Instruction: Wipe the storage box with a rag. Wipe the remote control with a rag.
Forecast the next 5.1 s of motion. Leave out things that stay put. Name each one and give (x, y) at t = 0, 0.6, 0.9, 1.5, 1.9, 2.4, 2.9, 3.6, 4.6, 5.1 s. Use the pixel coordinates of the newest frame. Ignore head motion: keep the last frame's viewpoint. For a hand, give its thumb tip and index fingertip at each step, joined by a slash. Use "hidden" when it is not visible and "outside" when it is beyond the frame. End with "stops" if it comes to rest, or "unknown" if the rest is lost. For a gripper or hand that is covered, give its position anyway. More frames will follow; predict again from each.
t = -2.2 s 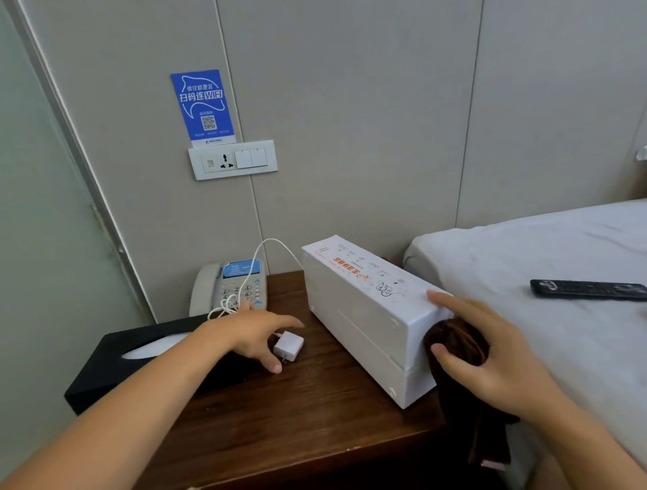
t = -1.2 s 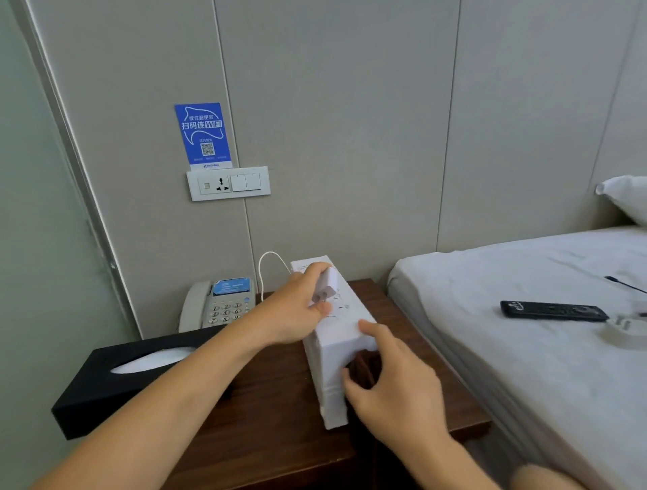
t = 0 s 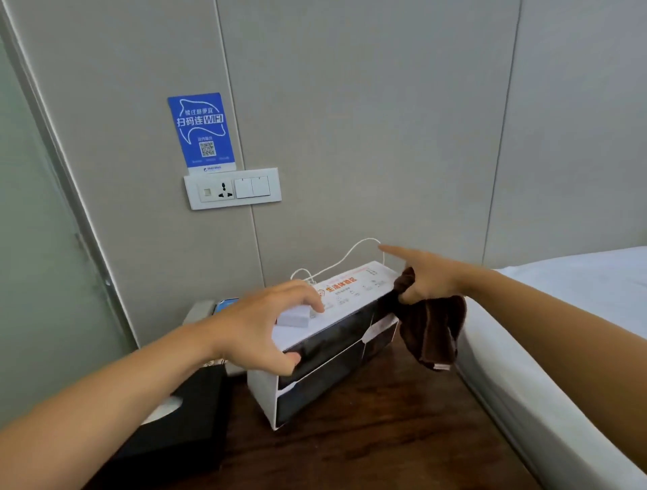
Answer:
white storage box with dark windows: (326, 343) (350, 295) (348, 289) (353, 290) (353, 289) (352, 287) stops
white charger with cable: (294, 316) (315, 262) (314, 258) (315, 260) (323, 253) (309, 248) (308, 249) (306, 252) (289, 257) (289, 257)
dark brown rag: (431, 321) (431, 291) (426, 292) (433, 273) (429, 273) (436, 281) (424, 306) (431, 302) (294, 458) outside
black tissue box: (167, 424) (167, 424) (167, 424) (167, 424) (167, 424) (167, 424) (167, 424) (167, 424) (167, 424) (127, 434)
left hand: (295, 361)/(321, 314) (311, 282)/(331, 264) (315, 276)/(332, 258) (316, 278)/(332, 250) (318, 279)/(326, 254) (318, 272)/(323, 225) (314, 287)/(317, 252) (320, 265)/(320, 256) (142, 421)/(160, 357) (64, 488)/(96, 437)
right hand: (403, 299)/(380, 245) (410, 264)/(407, 230) (408, 261)/(411, 235) (407, 255)/(398, 231) (407, 251)/(403, 218) (416, 259)/(412, 219) (394, 281)/(400, 243) (401, 271)/(404, 229) (229, 447)/(227, 362) (171, 469)/(164, 401)

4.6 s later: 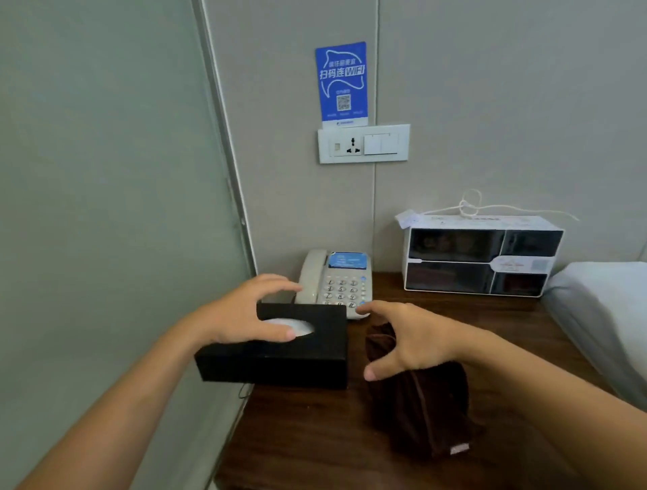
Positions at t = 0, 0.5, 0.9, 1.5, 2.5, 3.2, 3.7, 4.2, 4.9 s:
dark brown rag: (423, 399) (377, 416) (489, 415) (594, 375) outside outside (563, 453) (450, 453) (443, 413)
black tissue box: (278, 346) (272, 346) (377, 323) (509, 305) (494, 309) stops
black remote control: hidden hidden outside outside outside outside (452, 336) (395, 385) (385, 388)
left hand: (293, 335)/(303, 288) (234, 370)/(254, 340) (333, 340)/(349, 305) (477, 316)/(476, 289) outside outside (433, 354)/(422, 313) (394, 416)/(379, 382) (388, 356)/(402, 356)
right hand: (367, 374)/(356, 304) (314, 378)/(303, 325) (432, 360)/(410, 309) (559, 329)/(529, 294) outside outside (493, 364)/(481, 278) (416, 392)/(420, 317) (434, 407)/(420, 377)

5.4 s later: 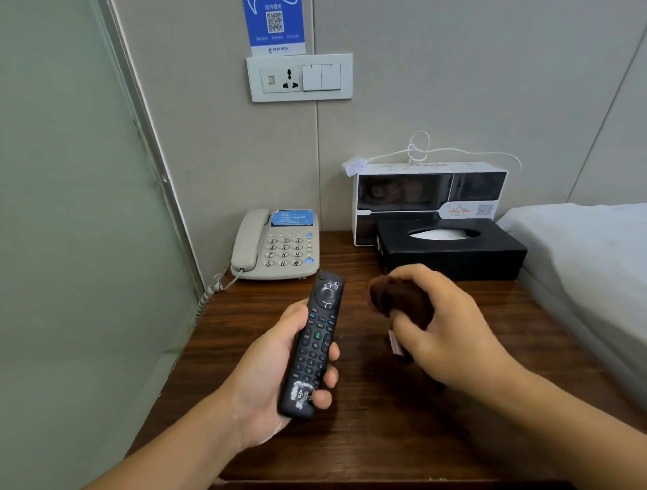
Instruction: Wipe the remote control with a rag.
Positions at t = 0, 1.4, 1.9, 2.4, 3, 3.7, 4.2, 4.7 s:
dark brown rag: (404, 308) (379, 330) (388, 332) (387, 332) (403, 358) (399, 341) (396, 367) (411, 366)
black remote control: (312, 343) (341, 373) (344, 380) (344, 383) (347, 397) (346, 377) (344, 376) (361, 384)
left hand: (315, 305)/(336, 295) (353, 316)/(377, 318) (353, 323)/(377, 319) (354, 325)/(378, 319) (357, 339)/(383, 336) (354, 323)/(379, 318) (346, 329)/(371, 328) (367, 333)/(392, 333)
right hand: (391, 314)/(384, 281) (378, 345)/(352, 316) (388, 366)/(359, 339) (392, 357)/(370, 340) (388, 365)/(371, 351) (384, 343)/(376, 298) (377, 361)/(363, 351) (385, 352)/(379, 346)

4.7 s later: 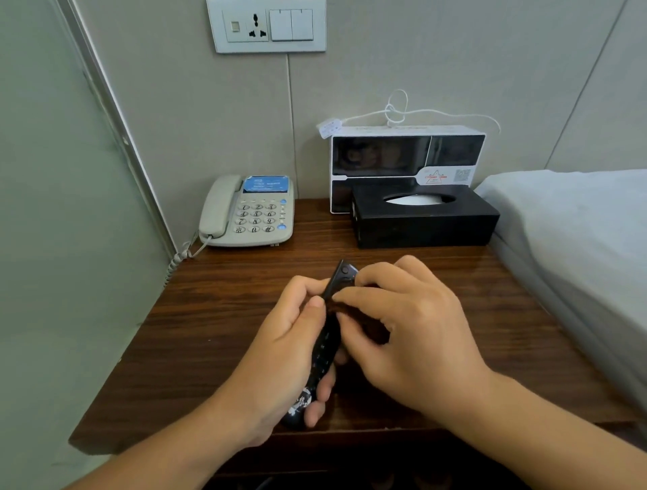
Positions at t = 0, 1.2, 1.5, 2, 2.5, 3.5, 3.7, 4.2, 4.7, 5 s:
dark brown rag: (369, 323) (414, 271) (389, 301) (377, 287) (412, 278) (358, 308) (358, 315) (363, 304) (354, 297) (359, 301)
black remote control: (323, 343) (343, 347) (332, 335) (320, 329) (328, 324) (309, 349) (308, 349) (312, 346) (311, 340) (312, 341)
left hand: (326, 292)/(352, 291) (344, 295)/(372, 292) (333, 281)/(359, 280) (322, 279)/(345, 279) (320, 276)/(343, 274) (314, 413)/(328, 324) (321, 417)/(339, 325) (316, 415)/(338, 326) (318, 406)/(338, 322) (322, 406)/(340, 321)
right hand: (343, 310)/(339, 305) (396, 247)/(390, 235) (363, 287)/(355, 275) (355, 272)/(349, 265) (394, 259)/(385, 246) (335, 315)/(321, 290) (335, 320)/(320, 302) (340, 307)/(330, 300) (333, 294)/(325, 293) (336, 299)/(327, 297)

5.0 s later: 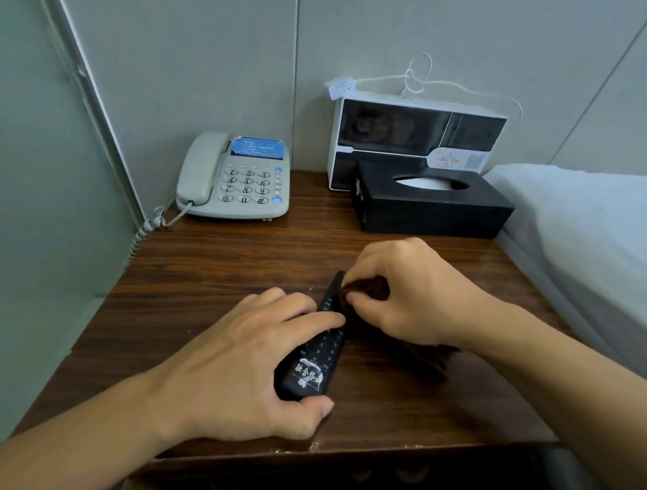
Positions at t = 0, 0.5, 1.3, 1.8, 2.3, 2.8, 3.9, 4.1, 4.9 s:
dark brown rag: (372, 293) (367, 284) (383, 292) (420, 324) (357, 354) (366, 360) (367, 363) (358, 355) (424, 368)
left hand: (332, 418)/(352, 316) (330, 420)/(355, 317) (336, 417)/(355, 314) (330, 432)/(332, 290) (329, 405)/(344, 295) (333, 404)/(339, 297) (334, 409)/(341, 299) (336, 407)/(342, 305) (334, 407)/(343, 298)
right hand: (345, 289)/(334, 285) (343, 284)/(330, 277) (356, 294)/(343, 287) (379, 295)/(364, 286) (333, 369)/(305, 335) (334, 368)/(317, 364) (335, 369)/(323, 374) (325, 362)/(319, 374) (377, 346)/(361, 344)

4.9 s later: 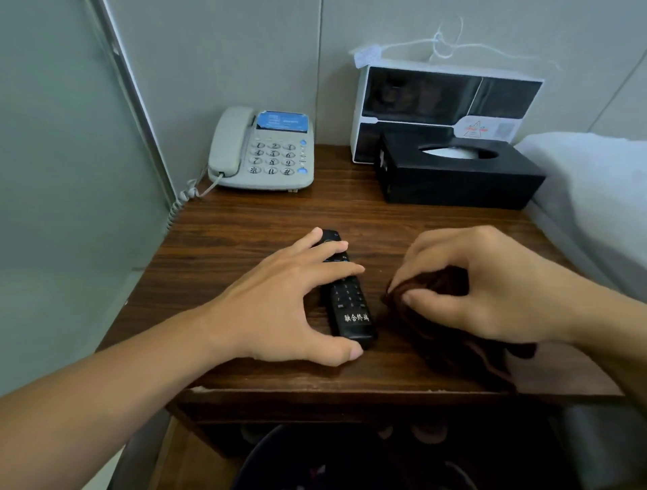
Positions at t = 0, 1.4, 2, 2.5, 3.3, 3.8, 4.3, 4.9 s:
dark brown rag: (450, 318) (387, 246) (387, 266) (389, 264) (380, 247) (414, 239) (421, 245) (377, 247)
black remote control: (345, 288) (346, 296) (345, 298) (345, 297) (344, 297) (336, 290) (312, 267) (305, 271)
left hand: (362, 355)/(370, 260) (356, 366)/(381, 280) (353, 364)/(378, 279) (354, 363)/(378, 278) (354, 366)/(378, 282) (376, 361)/(358, 285) (311, 282)/(316, 249) (354, 326)/(306, 269)
right hand: (404, 299)/(388, 297) (358, 250)/(344, 246) (351, 237)/(341, 241) (358, 249)/(343, 250) (358, 243)/(342, 242) (391, 233)/(378, 221) (396, 236)/(381, 223) (337, 215)/(348, 191)

